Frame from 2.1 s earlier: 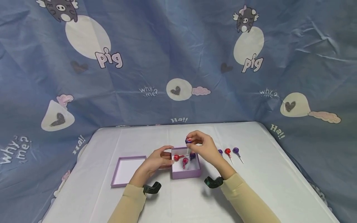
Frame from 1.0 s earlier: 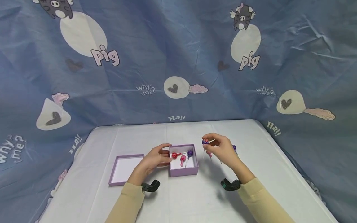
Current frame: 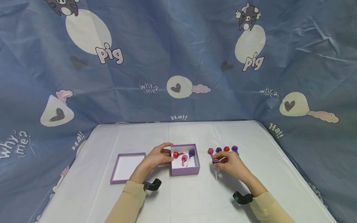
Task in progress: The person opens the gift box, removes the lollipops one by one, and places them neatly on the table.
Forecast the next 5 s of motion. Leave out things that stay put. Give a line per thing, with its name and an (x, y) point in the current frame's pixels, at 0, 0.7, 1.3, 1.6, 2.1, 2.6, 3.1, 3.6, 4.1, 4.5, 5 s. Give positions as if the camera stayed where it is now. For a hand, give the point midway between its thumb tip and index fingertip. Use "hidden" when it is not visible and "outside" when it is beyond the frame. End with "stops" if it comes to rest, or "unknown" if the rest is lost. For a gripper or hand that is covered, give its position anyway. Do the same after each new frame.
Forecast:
purple lollipop: (215, 163) (218, 167) (217, 169) stops
right hand: (209, 162) (212, 165) (211, 169) (211, 169) (211, 169) (212, 167) (212, 159) (204, 150) (192, 145) (183, 148) (179, 153)

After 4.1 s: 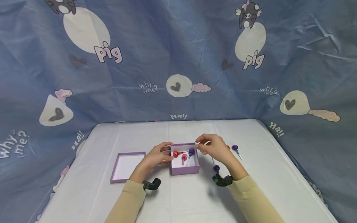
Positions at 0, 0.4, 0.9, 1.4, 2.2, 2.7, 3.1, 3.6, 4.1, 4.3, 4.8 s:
right hand: (192, 145) (182, 148) (179, 153) (178, 153) (176, 157) (176, 160) (177, 160) (176, 159) (174, 156) stops

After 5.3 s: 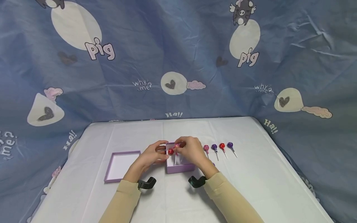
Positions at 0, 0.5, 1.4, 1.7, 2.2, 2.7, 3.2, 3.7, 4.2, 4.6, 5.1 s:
pink lollipop: (177, 147) (180, 144) (185, 139) (188, 140) (196, 140) (207, 140) (217, 147) (220, 154) (222, 161) (222, 165) (222, 166)
right hand: (171, 146) (174, 142) (180, 138) (182, 139) (190, 139) (202, 140) (211, 145) (214, 154) (216, 160) (216, 164) (215, 165)

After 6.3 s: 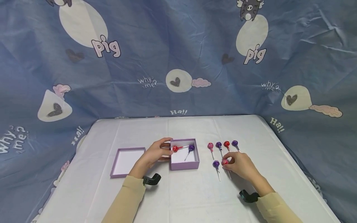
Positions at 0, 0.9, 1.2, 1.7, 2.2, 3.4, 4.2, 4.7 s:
purple lollipop: (191, 149) (191, 149) (191, 149) (191, 149) (191, 149) (190, 152) (179, 155) (177, 155)
right hand: (220, 163) (215, 148) (205, 141) (191, 142) (182, 150) (183, 159) (178, 152) (173, 153)

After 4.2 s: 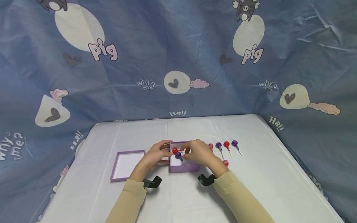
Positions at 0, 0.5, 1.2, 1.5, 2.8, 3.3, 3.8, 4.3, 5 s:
purple lollipop: (179, 157) (177, 157) (177, 157) (176, 155) (183, 144) (187, 142) (195, 140) (203, 140) (213, 145)
right hand: (178, 154) (173, 155) (172, 161) (172, 157) (177, 146) (181, 143) (190, 141) (197, 140) (207, 146)

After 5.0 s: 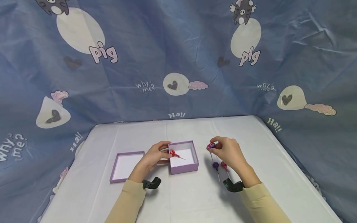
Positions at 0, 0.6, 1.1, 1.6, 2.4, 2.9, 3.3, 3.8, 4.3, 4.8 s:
purple lollipop: (212, 146) (225, 149) (230, 154) (233, 160) (234, 162) stops
right hand: (206, 146) (219, 149) (225, 154) (228, 160) (228, 162) (228, 162) (228, 162) (229, 160) (230, 156) (225, 151)

